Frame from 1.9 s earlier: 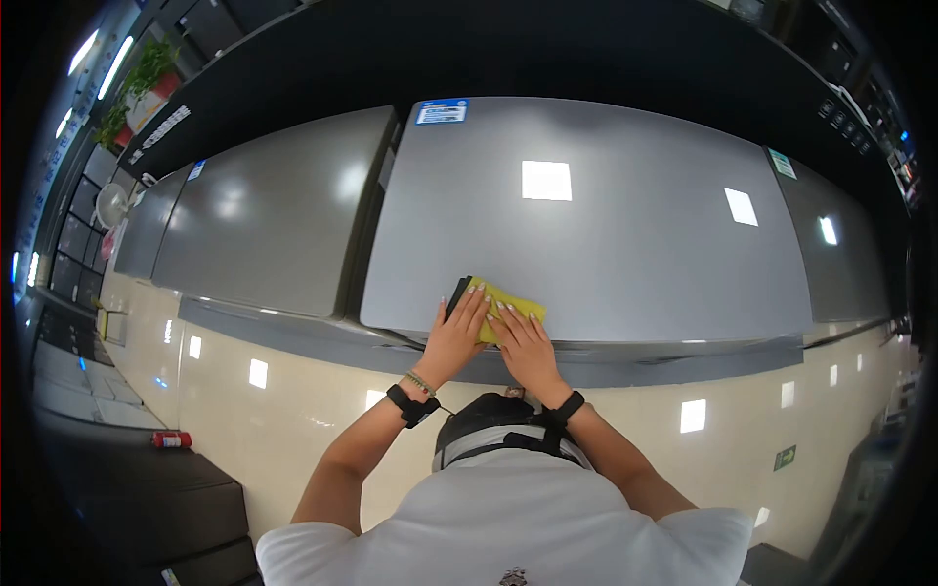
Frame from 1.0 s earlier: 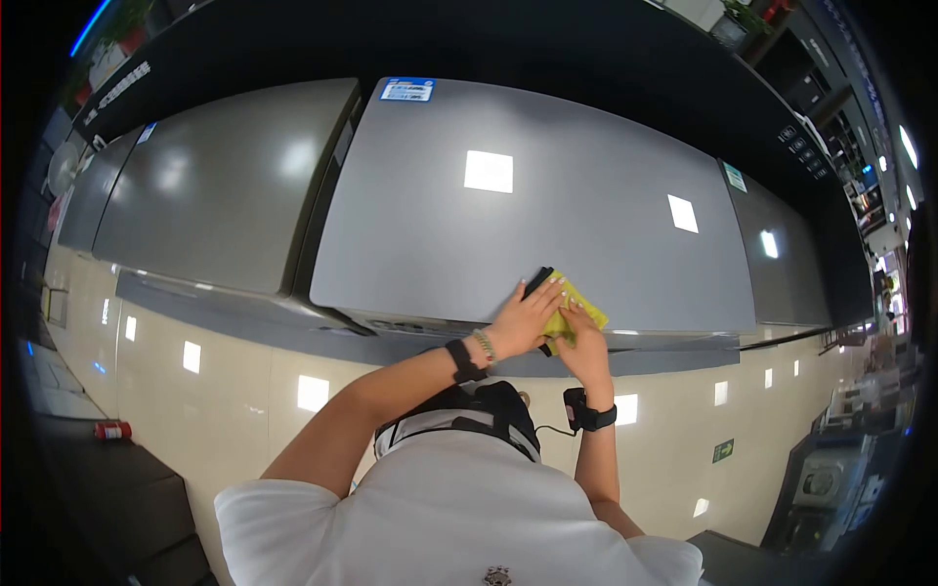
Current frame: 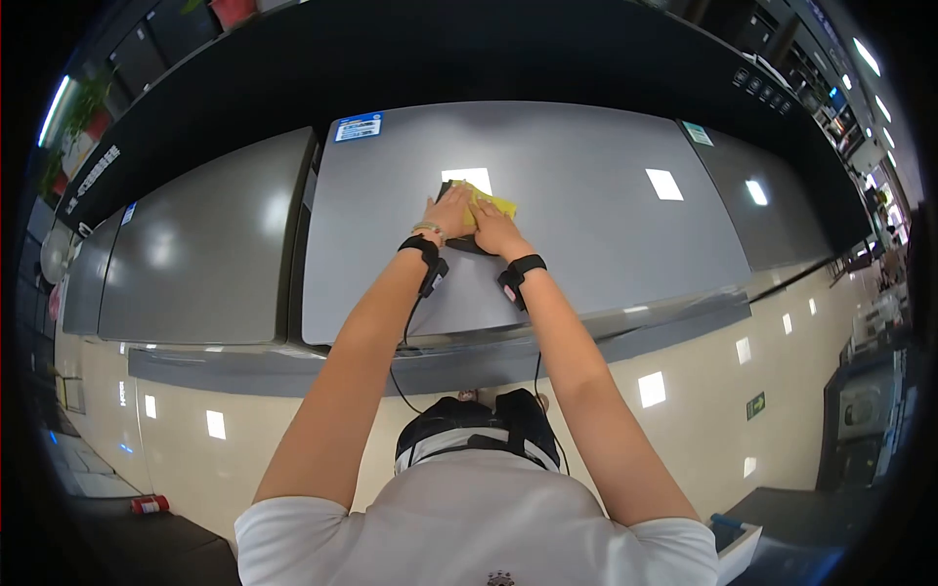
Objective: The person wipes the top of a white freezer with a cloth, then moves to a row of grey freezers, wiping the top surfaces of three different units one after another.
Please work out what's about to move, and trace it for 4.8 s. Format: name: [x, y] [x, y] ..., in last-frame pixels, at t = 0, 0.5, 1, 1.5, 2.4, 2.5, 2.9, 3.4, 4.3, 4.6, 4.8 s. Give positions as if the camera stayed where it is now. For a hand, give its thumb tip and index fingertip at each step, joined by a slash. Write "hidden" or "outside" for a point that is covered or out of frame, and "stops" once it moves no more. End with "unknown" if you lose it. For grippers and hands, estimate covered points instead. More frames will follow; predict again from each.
yellow cloth with dark trim: [475, 214] [462, 295] [327, 321] [364, 324] [648, 289] [651, 290] [642, 304] [671, 238] [527, 291] [407, 311] [369, 311]
left hand: [477, 230]/[467, 189] [461, 325]/[450, 278] [328, 351]/[302, 314] [357, 351]/[336, 307] [640, 306]/[644, 267] [647, 302]/[648, 266] [638, 303]/[637, 281] [644, 259]/[652, 238] [531, 328]/[531, 296] [415, 347]/[408, 315] [378, 345]/[374, 312]
right hand: [477, 230]/[471, 202] [473, 334]/[459, 297] [343, 344]/[314, 322] [378, 350]/[355, 329] [660, 302]/[656, 279] [668, 294]/[669, 273] [648, 307]/[654, 299] [682, 271]/[692, 263] [533, 302]/[530, 275] [413, 319]/[407, 292] [375, 320]/[370, 294]

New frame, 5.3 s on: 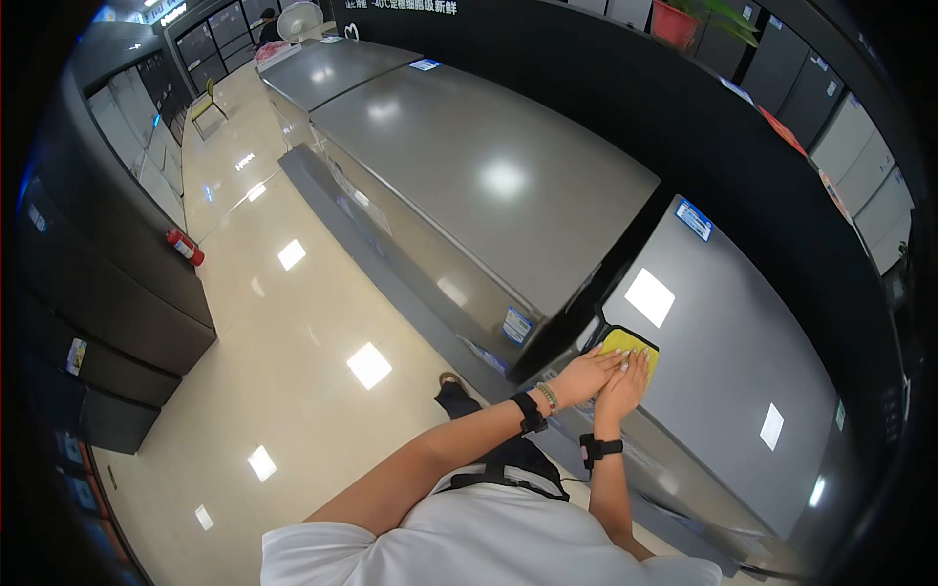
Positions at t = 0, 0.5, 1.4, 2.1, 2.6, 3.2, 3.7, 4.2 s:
yellow cloth with dark trim: [626, 356] [459, 290] [452, 186] [393, 176] [352, 141] [401, 178] [455, 228] [509, 271]
left hand: [602, 380]/[622, 361] [456, 284]/[459, 281] [427, 202]/[453, 185] [371, 194]/[394, 172] [339, 159]/[351, 137] [381, 186]/[406, 172] [431, 238]/[462, 220] [478, 282]/[519, 262]
right hand: [622, 366]/[634, 351] [472, 275]/[470, 255] [449, 208]/[454, 193] [384, 196]/[401, 173] [341, 153]/[352, 135] [383, 189]/[403, 175] [432, 237]/[458, 226] [489, 278]/[517, 269]

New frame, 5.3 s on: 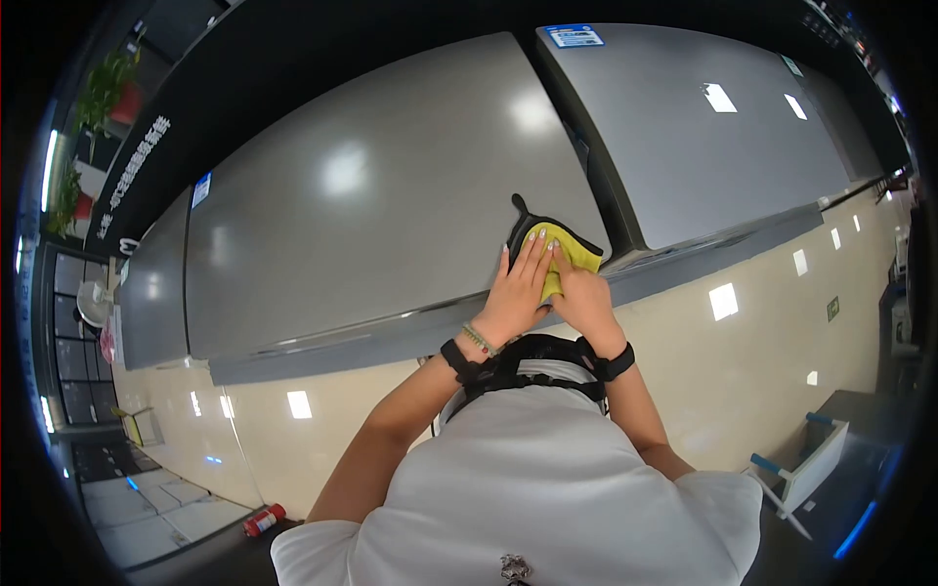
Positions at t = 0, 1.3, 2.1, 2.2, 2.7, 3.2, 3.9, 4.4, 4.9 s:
yellow cloth with dark trim: [555, 256] [564, 236] [536, 96] [533, 88] [521, 69] [539, 107] [471, 274] [362, 308] [526, 255]
left hand: [546, 307]/[549, 248] [563, 301]/[560, 227] [558, 136]/[534, 92] [555, 123]/[531, 80] [541, 101]/[529, 62] [550, 142]/[538, 102] [477, 320]/[461, 270] [384, 332]/[352, 305] [513, 293]/[519, 252]
right hand: [557, 294]/[557, 246] [577, 281]/[571, 237] [544, 133]/[544, 95] [537, 119]/[538, 82] [525, 89]/[534, 64] [544, 136]/[549, 102] [493, 322]/[479, 278] [390, 317]/[363, 301] [537, 298]/[532, 253]

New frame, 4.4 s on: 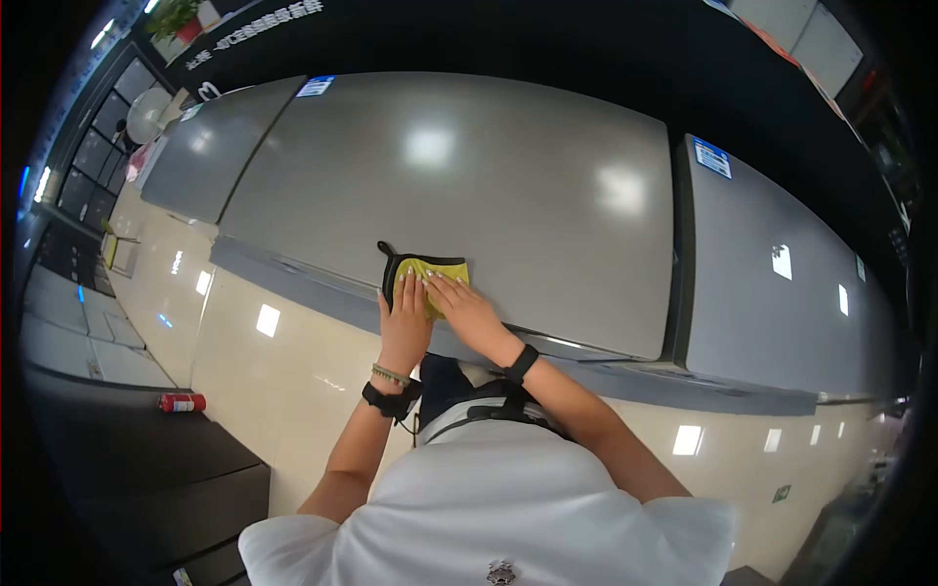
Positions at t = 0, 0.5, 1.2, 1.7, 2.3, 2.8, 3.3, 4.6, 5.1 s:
yellow cloth with dark trim: [427, 286] [593, 321] [338, 248] [290, 235] [402, 274] [372, 271] [272, 238] [461, 248] [476, 238]
left hand: [431, 317]/[418, 278] [563, 345]/[589, 316] [327, 270]/[334, 239] [284, 253]/[284, 231] [385, 288]/[397, 264] [350, 284]/[366, 263] [267, 260]/[265, 233] [451, 273]/[470, 226] [464, 259]/[486, 220]
right hand: [449, 308]/[434, 281] [580, 360]/[600, 322] [327, 287]/[335, 237] [288, 263]/[286, 232] [397, 305]/[398, 275] [367, 293]/[372, 267] [275, 253]/[268, 228] [455, 255]/[474, 226] [466, 244]/[492, 222]

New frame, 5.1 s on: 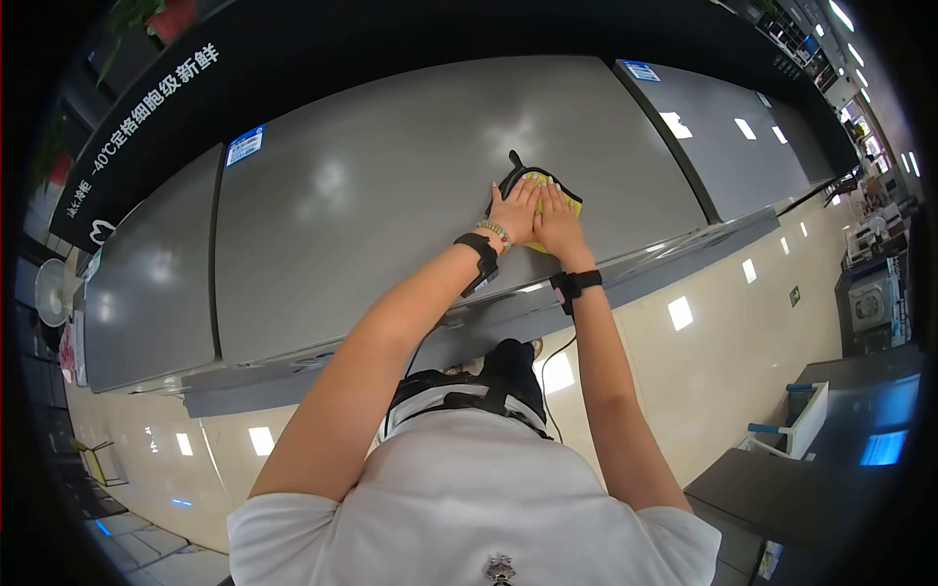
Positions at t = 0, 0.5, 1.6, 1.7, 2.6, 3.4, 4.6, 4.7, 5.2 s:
yellow cloth with dark trim: [539, 207] [463, 271] [410, 302] [429, 297] [489, 161] [494, 113] [309, 292] [287, 317] [334, 300]
left hand: [541, 229]/[537, 187] [460, 318]/[457, 260] [422, 355]/[402, 294] [437, 350]/[421, 286] [489, 179]/[481, 141] [496, 130]/[489, 96] [328, 319]/[297, 281] [308, 339]/[274, 307] [346, 334]/[321, 291]
right hand: [535, 216]/[544, 186] [463, 291]/[466, 251] [421, 336]/[412, 290] [438, 327]/[432, 283] [478, 174]/[483, 139] [490, 111]/[493, 96] [305, 311]/[297, 276] [286, 335]/[273, 305] [345, 332]/[327, 295]

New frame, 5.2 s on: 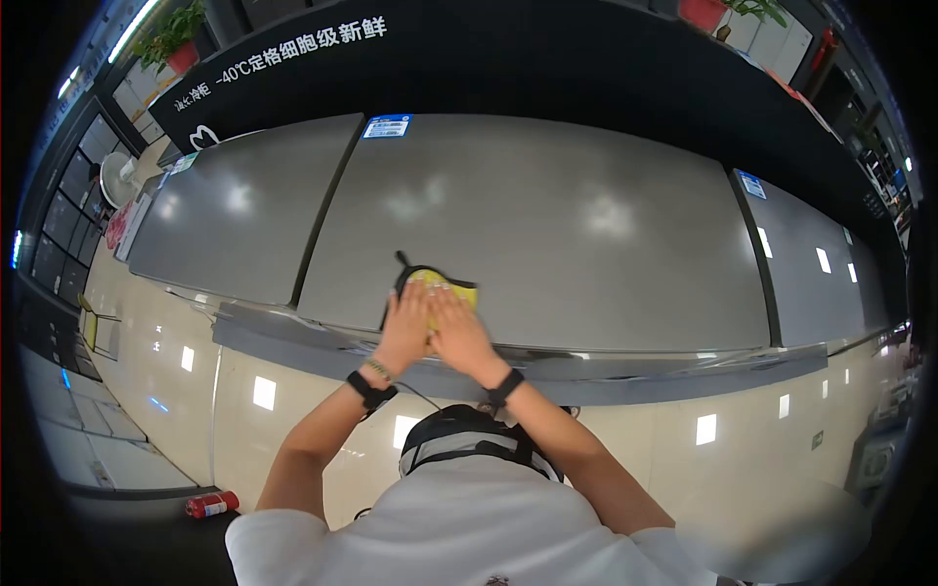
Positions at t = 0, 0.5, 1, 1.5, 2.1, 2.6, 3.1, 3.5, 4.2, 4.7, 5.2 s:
yellow cloth with dark trim: [435, 300] [602, 318] [642, 318] [588, 321] [356, 296] [346, 296] [377, 295] [473, 314] [504, 314] [479, 314] [370, 294]
left hand: [431, 334]/[424, 287] [591, 335]/[609, 304] [639, 344]/[646, 310] [581, 347]/[595, 316] [351, 329]/[350, 287] [345, 332]/[344, 281] [373, 336]/[377, 281] [453, 345]/[477, 301] [487, 344]/[513, 301] [455, 342]/[483, 304] [362, 333]/[364, 283]
right hand: [434, 332]/[432, 293] [597, 349]/[615, 316] [640, 342]/[649, 319] [580, 347]/[599, 323] [342, 328]/[353, 289] [341, 333]/[344, 291] [367, 335]/[375, 292] [444, 348]/[470, 313] [481, 346]/[509, 313] [453, 346]/[481, 314] [358, 333]/[368, 290]

